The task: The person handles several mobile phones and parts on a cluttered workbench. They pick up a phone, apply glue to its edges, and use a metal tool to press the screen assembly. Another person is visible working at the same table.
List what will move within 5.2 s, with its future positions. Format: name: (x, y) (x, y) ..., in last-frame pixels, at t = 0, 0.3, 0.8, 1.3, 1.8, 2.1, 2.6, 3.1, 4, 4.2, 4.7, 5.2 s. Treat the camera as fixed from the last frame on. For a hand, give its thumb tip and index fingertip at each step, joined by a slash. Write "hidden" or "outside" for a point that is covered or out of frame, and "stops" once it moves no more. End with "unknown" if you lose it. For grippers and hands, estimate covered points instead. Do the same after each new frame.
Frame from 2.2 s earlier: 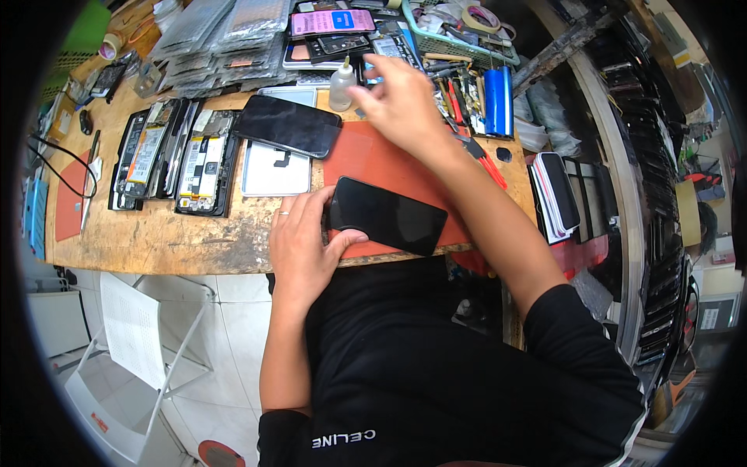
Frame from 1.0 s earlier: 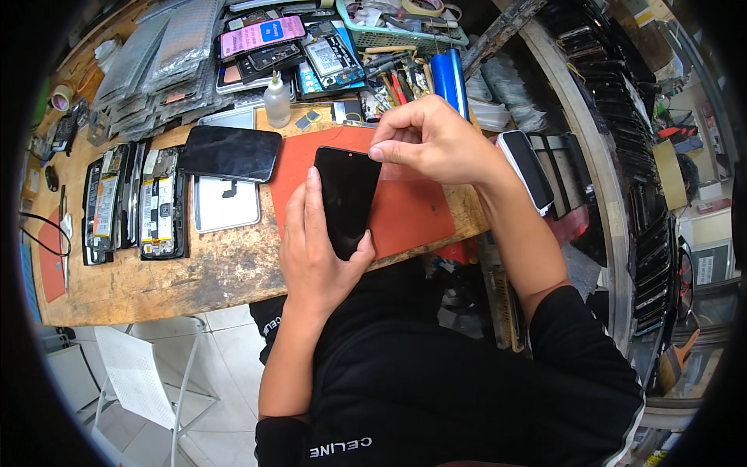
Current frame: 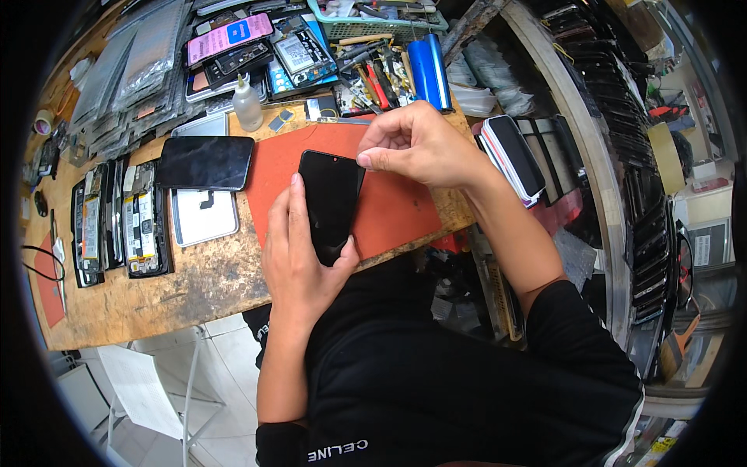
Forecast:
thin clear plastic sheet: (378, 167) (373, 163) (381, 166) (377, 168) (367, 164) (367, 167) (367, 166) (374, 170) (381, 178) (377, 176) (375, 177) (360, 164)
left hand: (340, 236)/(296, 172) (341, 240)/(305, 172) (345, 239)/(302, 174) (344, 240)/(305, 174) (341, 241)/(301, 175) (342, 242)/(301, 176) (341, 244)/(305, 175) (342, 242)/(301, 179) (343, 246)/(315, 178) stops
right hand: (361, 164)/(361, 160) (356, 159)/(359, 155) (365, 162)/(366, 160) (359, 165)/(361, 162) (351, 163)/(355, 159) (352, 163)/(352, 160) (349, 161)/(348, 159) (357, 164)/(355, 163) (361, 168)/(363, 169) (355, 162)/(358, 164) (353, 164)/(353, 163) (338, 158)/(338, 158)

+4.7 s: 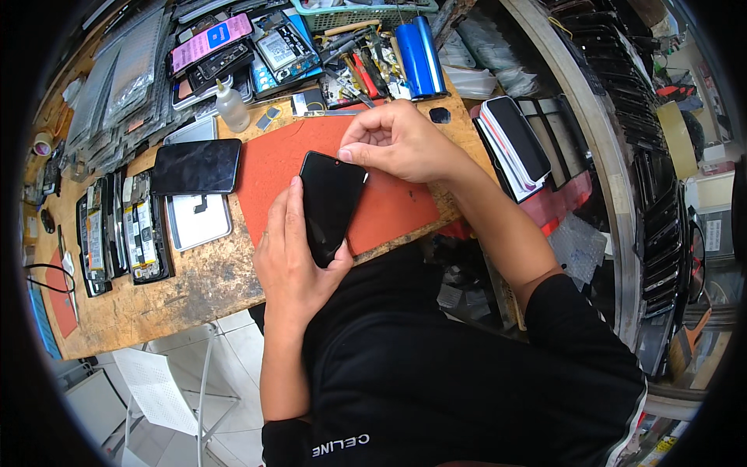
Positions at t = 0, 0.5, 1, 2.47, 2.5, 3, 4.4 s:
black smartphone: (330, 207) (331, 206) (339, 206) (308, 231) (308, 232) (289, 233) (307, 226)
thin clear plastic sheet: (365, 169) (350, 156) (345, 145) (348, 229) (344, 230) (298, 238) (340, 215)
left hand: (333, 240)/(297, 174) (333, 241)/(298, 175) (338, 247)/(308, 175) (255, 223)/(268, 225) (256, 223)/(268, 225) (253, 219)/(269, 220) (246, 219)/(267, 221)
right hand: (341, 157)/(342, 156) (326, 152)/(327, 152) (316, 145)/(322, 138) (351, 221)/(353, 217) (348, 221)/(349, 217) (298, 225)/(300, 218) (344, 209)/(340, 207)

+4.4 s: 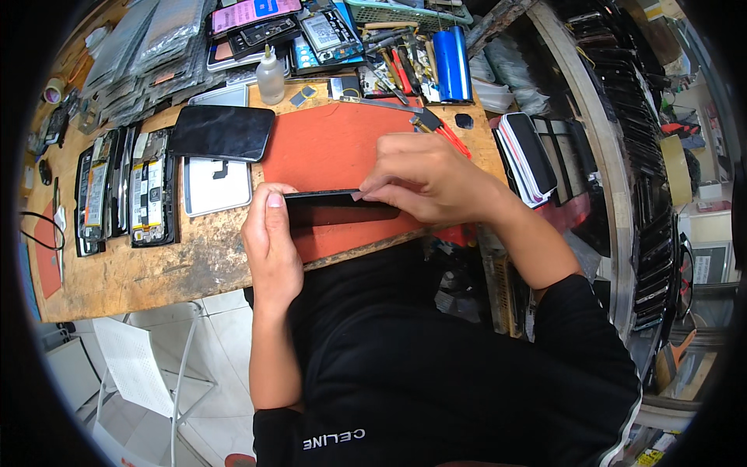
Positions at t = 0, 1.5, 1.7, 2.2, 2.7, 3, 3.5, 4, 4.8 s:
black smartphone: (333, 207) (344, 208) (326, 205) (346, 195) (307, 177) (305, 181) (302, 182) (307, 186) (313, 197)
thin clear plastic sheet: (370, 198) (440, 203) (456, 174) (440, 198) (430, 186) (401, 176) (327, 154) (328, 159) (359, 277)
left hand: (272, 190)/(291, 196) (271, 197)/(289, 199) (256, 193)/(269, 190) (342, 225)/(338, 157) (342, 186)/(287, 154) (340, 182)/(294, 159) (334, 184)/(300, 175) (328, 196)/(301, 177) (299, 205)/(296, 190)
right hand: (374, 194)/(371, 191) (430, 191)/(426, 184) (449, 171)/(443, 159) (436, 192)/(437, 189) (423, 180)/(427, 171) (400, 168)/(398, 156) (324, 144)/(314, 133) (329, 151)/(318, 137) (364, 251)/(356, 235)

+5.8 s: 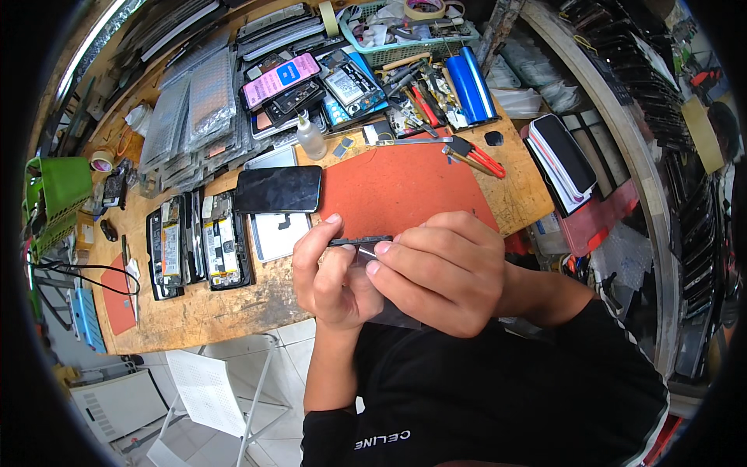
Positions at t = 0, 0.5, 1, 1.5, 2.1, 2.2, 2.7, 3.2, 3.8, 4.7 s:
black smartphone: (360, 244) (360, 247) (362, 250) (363, 252) (364, 252) (364, 252) (365, 253) (364, 254) (359, 194) (380, 195)
thin clear plastic sheet: (394, 304) (390, 310) (385, 321) (386, 325) (386, 323) (388, 323) (387, 326) (387, 324) (363, 150) (417, 167)
right hand: (393, 282)/(384, 267) (391, 284)/(383, 272) (393, 288)/(384, 274) (390, 290)/(385, 281) (392, 290)/(385, 279) (394, 291)/(385, 279) (394, 294)/(385, 281) (396, 290)/(386, 279) (368, 158)/(359, 148) (405, 165)/(409, 156)

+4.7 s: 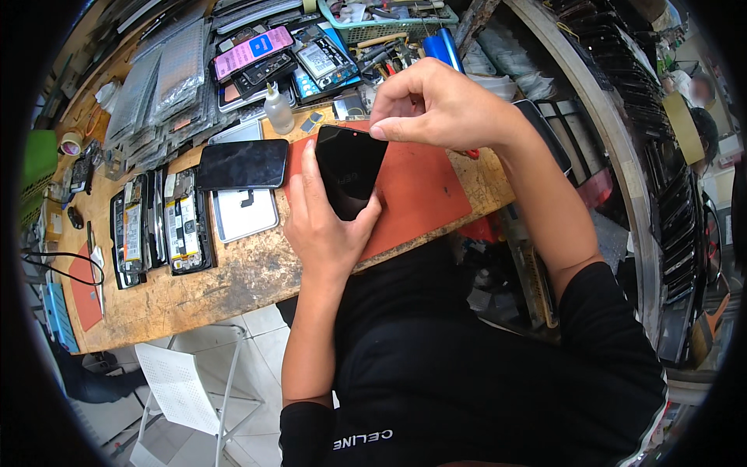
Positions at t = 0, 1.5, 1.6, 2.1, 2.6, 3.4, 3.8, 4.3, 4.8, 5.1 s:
black smartphone: (349, 170) (363, 174) (364, 174) (357, 174) (362, 176) (364, 175) (383, 161) (386, 162) (374, 173) (370, 173)
thin clear plastic sheet: (389, 139) (404, 148) (405, 148) (397, 147) (398, 148) (396, 145) (413, 130) (405, 126) (397, 143) (391, 142)
left hand: (364, 193)/(308, 141) (376, 196)/(328, 140) (376, 196)/(328, 140) (374, 194)/(323, 139) (378, 200)/(329, 141) (378, 201)/(332, 142) (394, 200)/(342, 143) (393, 201)/(348, 145) (385, 203)/(341, 146) (382, 203)/(337, 147)
right hand: (377, 136)/(380, 128) (381, 137)/(382, 140) (381, 138)/(384, 139) (374, 133)/(377, 138) (372, 139)/(373, 137) (373, 134)/(373, 134) (399, 125)/(402, 128) (387, 121)/(392, 122) (378, 136)/(382, 138) (370, 135)/(373, 138)

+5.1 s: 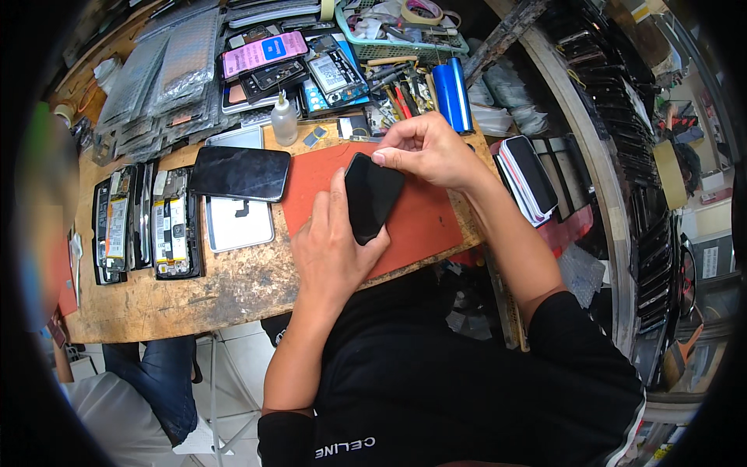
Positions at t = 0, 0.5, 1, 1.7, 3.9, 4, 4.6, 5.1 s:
black smartphone: (370, 196) (369, 197) (370, 197) (373, 197) (392, 191) (388, 190) (363, 192) (377, 185)
thin clear plastic sheet: (394, 168) (405, 172) (402, 172) (405, 179) (418, 167) (420, 160) stops
left hand: (378, 227)/(341, 167) (374, 226)/(341, 168) (376, 228)/(341, 170) (377, 228)/(344, 171) (396, 228)/(354, 175) (392, 228)/(351, 176) (377, 222)/(332, 174) (386, 217)/(337, 171)
right hand: (375, 159)/(377, 162) (383, 157)/(385, 160) (376, 160)/(377, 161) (384, 167)/(386, 169) (395, 157)/(400, 158) (407, 138)/(402, 145) (413, 182)/(416, 186) (439, 164)/(439, 183)

